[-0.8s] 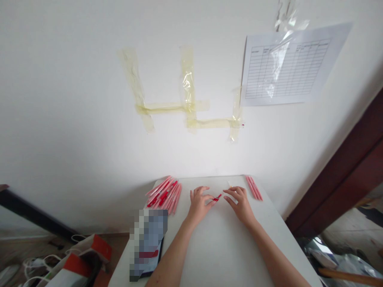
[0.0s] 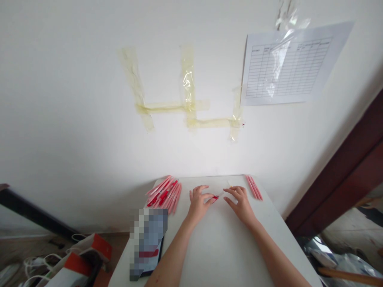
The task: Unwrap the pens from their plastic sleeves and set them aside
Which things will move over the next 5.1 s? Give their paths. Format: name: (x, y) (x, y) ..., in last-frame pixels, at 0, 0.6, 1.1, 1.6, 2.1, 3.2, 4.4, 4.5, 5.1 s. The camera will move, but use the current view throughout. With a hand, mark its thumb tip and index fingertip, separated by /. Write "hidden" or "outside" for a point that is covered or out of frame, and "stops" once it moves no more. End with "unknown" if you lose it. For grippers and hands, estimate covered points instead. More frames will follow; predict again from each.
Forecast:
red retractable pen: hidden (234, 192) (234, 191) (232, 192) (232, 194) (226, 194) (223, 197) stops
red pen grip section: (214, 199) (212, 197) (211, 197) (204, 194) stops
left hand: (213, 200)/(215, 198) (212, 200)/(213, 197) (212, 200)/(212, 197) (204, 196)/(205, 193) (204, 197)/(205, 194) (208, 196)/(209, 196) stops
right hand: (226, 197)/(224, 190) (234, 194)/(236, 194) (237, 193)/(237, 194) (236, 194)/(235, 192) (236, 195)/(235, 194) (231, 194)/(230, 194) (229, 195)/(229, 198) stops

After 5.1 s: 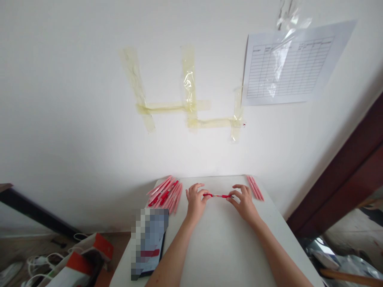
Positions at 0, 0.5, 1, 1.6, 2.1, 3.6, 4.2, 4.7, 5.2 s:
red retractable pen: (223, 196) (222, 197) (222, 196) (221, 198) (219, 197) (242, 197) (241, 197) (241, 196) (242, 183)
right hand: (228, 197)/(229, 197) (229, 196)/(229, 198) (229, 196)/(229, 196) (230, 196)/(229, 198) (225, 200)/(221, 192) (252, 184)/(250, 196) (250, 185)/(249, 196) (249, 185)/(244, 189) (241, 188)/(240, 183)

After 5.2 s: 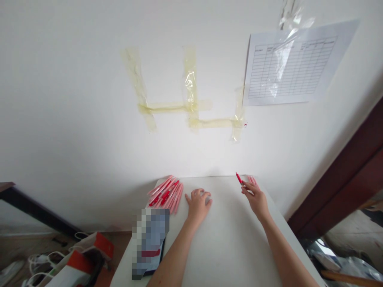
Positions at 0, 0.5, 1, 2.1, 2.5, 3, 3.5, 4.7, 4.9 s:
pink pen with white refill: hidden hidden hidden hidden hidden hidden hidden (192, 188) (204, 192)
left hand: (210, 201)/(211, 196) (210, 201)/(210, 197) (210, 201)/(211, 196) (210, 202)/(211, 196) (210, 201)/(211, 196) (210, 201)/(211, 196) (199, 196)/(198, 192) (195, 190)/(197, 187) (207, 196)/(211, 192)
right hand: (242, 188)/(241, 183) (246, 193)/(242, 194) (250, 196)/(245, 192) (251, 193)/(246, 191) (251, 190)/(248, 190) (252, 190)/(249, 188) (234, 195)/(231, 189) (233, 198)/(228, 195) (233, 198)/(228, 195)

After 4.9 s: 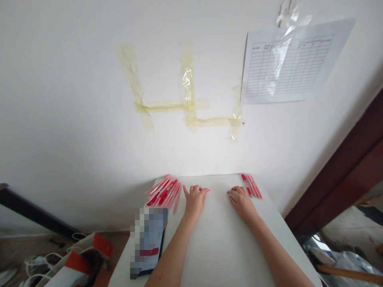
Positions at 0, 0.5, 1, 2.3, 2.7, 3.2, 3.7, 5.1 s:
pink pen with white refill: (202, 191) (213, 199) (217, 199) (217, 196) stops
left hand: (205, 194)/(210, 190) (215, 201)/(214, 200) (213, 202)/(213, 200) (214, 198)/(217, 197) (213, 198)/(215, 196) stops

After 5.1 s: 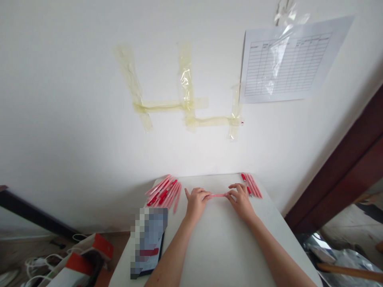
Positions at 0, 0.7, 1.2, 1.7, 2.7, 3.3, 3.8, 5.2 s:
pink pen with white refill: (217, 195) (217, 195) (217, 195) (215, 194) (208, 190) (205, 189) (202, 190) (209, 196)
pink translucent pen barrel: hidden hidden hidden (223, 193) (227, 189) (229, 187) (230, 190) (227, 190)
left hand: (211, 195)/(212, 194) (211, 195)/(212, 194) (211, 196)/(212, 194) (209, 195)/(211, 193) (204, 192)/(206, 191) (200, 192)/(202, 191) (196, 194)/(198, 192) (204, 198)/(208, 196)
right hand: (227, 194)/(226, 196) (227, 195)/(226, 194) (227, 195)/(226, 196) (228, 193)/(227, 192) (233, 189)/(232, 188) (234, 189)/(234, 188) (233, 191)/(234, 192) (225, 198)/(224, 198)

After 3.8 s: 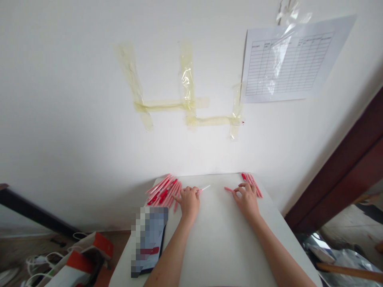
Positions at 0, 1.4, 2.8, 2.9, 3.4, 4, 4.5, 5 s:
pink pen with white refill: (202, 190) (209, 195) stops
left hand: (196, 194)/(199, 191) (205, 197)/(208, 195) (200, 195)/(204, 193) (200, 195)/(204, 193) (201, 195)/(204, 193) (200, 195)/(204, 193) (201, 195)/(204, 193) (203, 195)/(206, 194)
right hand: (233, 191)/(234, 192) (225, 197)/(224, 198) (227, 197)/(230, 199) (227, 197)/(229, 199) (227, 197)/(230, 197) (228, 195)/(230, 197) (228, 195)/(228, 196) (227, 196)/(226, 192)

